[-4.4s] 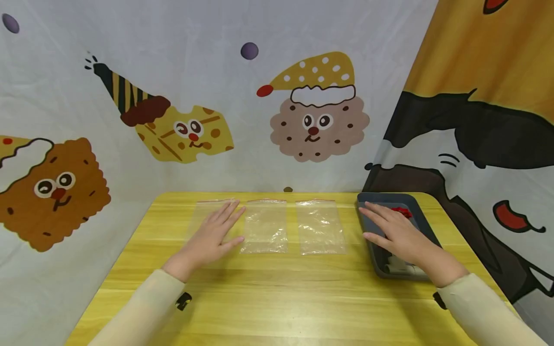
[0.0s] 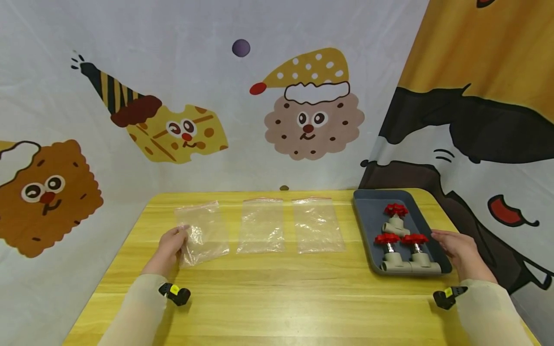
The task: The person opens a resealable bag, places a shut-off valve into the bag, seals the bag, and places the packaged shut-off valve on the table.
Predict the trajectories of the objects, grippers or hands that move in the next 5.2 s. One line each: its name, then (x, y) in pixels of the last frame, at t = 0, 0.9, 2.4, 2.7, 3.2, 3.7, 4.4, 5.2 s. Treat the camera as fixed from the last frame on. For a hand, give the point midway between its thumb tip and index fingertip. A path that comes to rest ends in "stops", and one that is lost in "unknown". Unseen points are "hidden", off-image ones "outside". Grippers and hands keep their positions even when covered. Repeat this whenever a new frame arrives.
clear resealable plastic bag: (203, 233) (203, 238) (206, 227) (213, 228) (222, 232) (234, 236) (245, 240) (257, 241)
left hand: (186, 232) (185, 229) (193, 204) (199, 203) (211, 207) (226, 213) (243, 216) (258, 219)

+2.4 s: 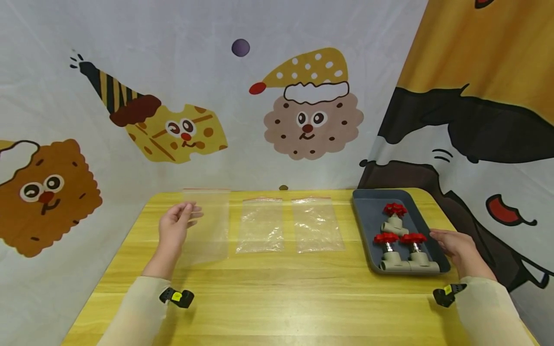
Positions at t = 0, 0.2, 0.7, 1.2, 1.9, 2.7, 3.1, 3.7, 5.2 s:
clear resealable plastic bag: (205, 227) (212, 227) (221, 232) (234, 236) (244, 239) (257, 240) (258, 241) (260, 241) (261, 248)
left hand: (193, 203) (199, 203) (210, 207) (226, 212) (242, 215) (257, 218) (260, 220) (257, 218) (275, 241)

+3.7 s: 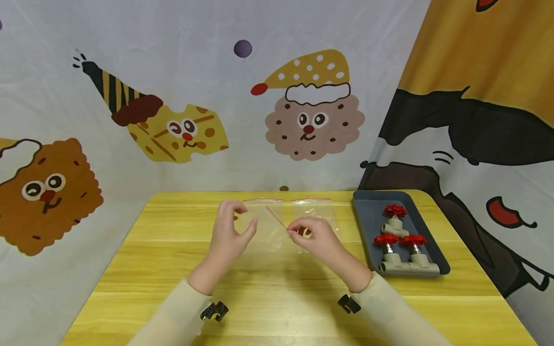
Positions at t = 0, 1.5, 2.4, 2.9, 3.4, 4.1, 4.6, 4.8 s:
clear resealable plastic bag: (261, 241) (262, 248) (267, 250) (266, 253) (263, 256) (266, 254) stops
left hand: (258, 218) (276, 242) (267, 252) (272, 235) (273, 242) (269, 239) (271, 219) (272, 225)
right hand: (288, 234) (280, 245) (294, 242) (285, 247) (282, 245) (295, 239) (292, 242) (291, 242)

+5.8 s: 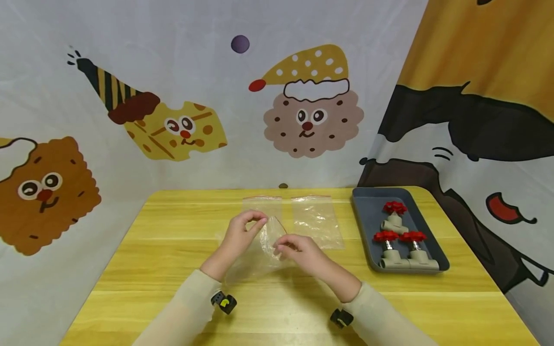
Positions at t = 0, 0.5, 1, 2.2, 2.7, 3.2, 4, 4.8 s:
beige shut-off valve with red handwheel: (390, 250) (390, 250) (390, 250) (390, 250) (388, 250) (385, 248) (383, 246) (386, 234)
right hand: (277, 248) (278, 248) (294, 235) (392, 238) (389, 248) (385, 250) (389, 252) (389, 237)

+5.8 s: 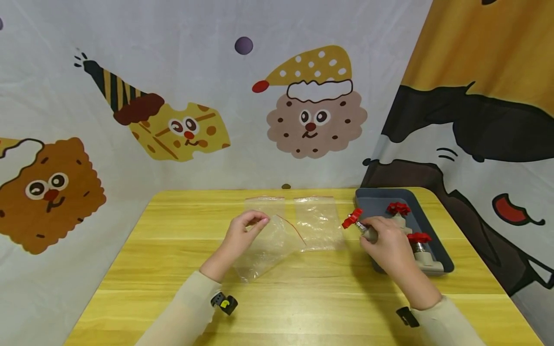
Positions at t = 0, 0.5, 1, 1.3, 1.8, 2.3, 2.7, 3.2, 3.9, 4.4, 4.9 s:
beige shut-off valve with red handwheel: (364, 229) (343, 229) (326, 229) (317, 226) (308, 228) (309, 224) (308, 226) (303, 231) (298, 239) stops
right hand: (364, 232) (343, 232) (326, 231) (318, 229) (309, 229) (310, 224) (309, 227) (304, 233) (301, 244) (300, 241) (300, 238)

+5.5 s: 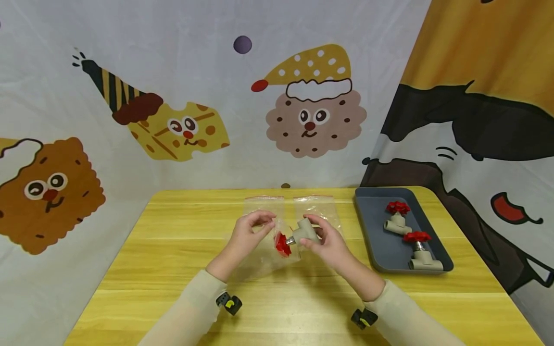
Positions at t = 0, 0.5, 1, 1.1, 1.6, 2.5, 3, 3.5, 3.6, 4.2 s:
clear resealable plastic bag: (263, 247) (264, 246) (263, 248) (263, 248) (263, 247) (259, 240) (259, 237) (257, 234) stops
beige shut-off valve with red handwheel: (296, 237) (296, 233) (295, 234) (295, 234) (293, 234) (279, 240) (277, 239) (274, 236) stops
left hand: (277, 222) (279, 225) (276, 222) (277, 223) (278, 224) (279, 221) (280, 221) (272, 218) (270, 217) (266, 212)
right hand: (302, 228) (304, 227) (302, 230) (302, 230) (300, 229) (286, 235) (284, 238) (287, 237) (287, 237) (293, 237)

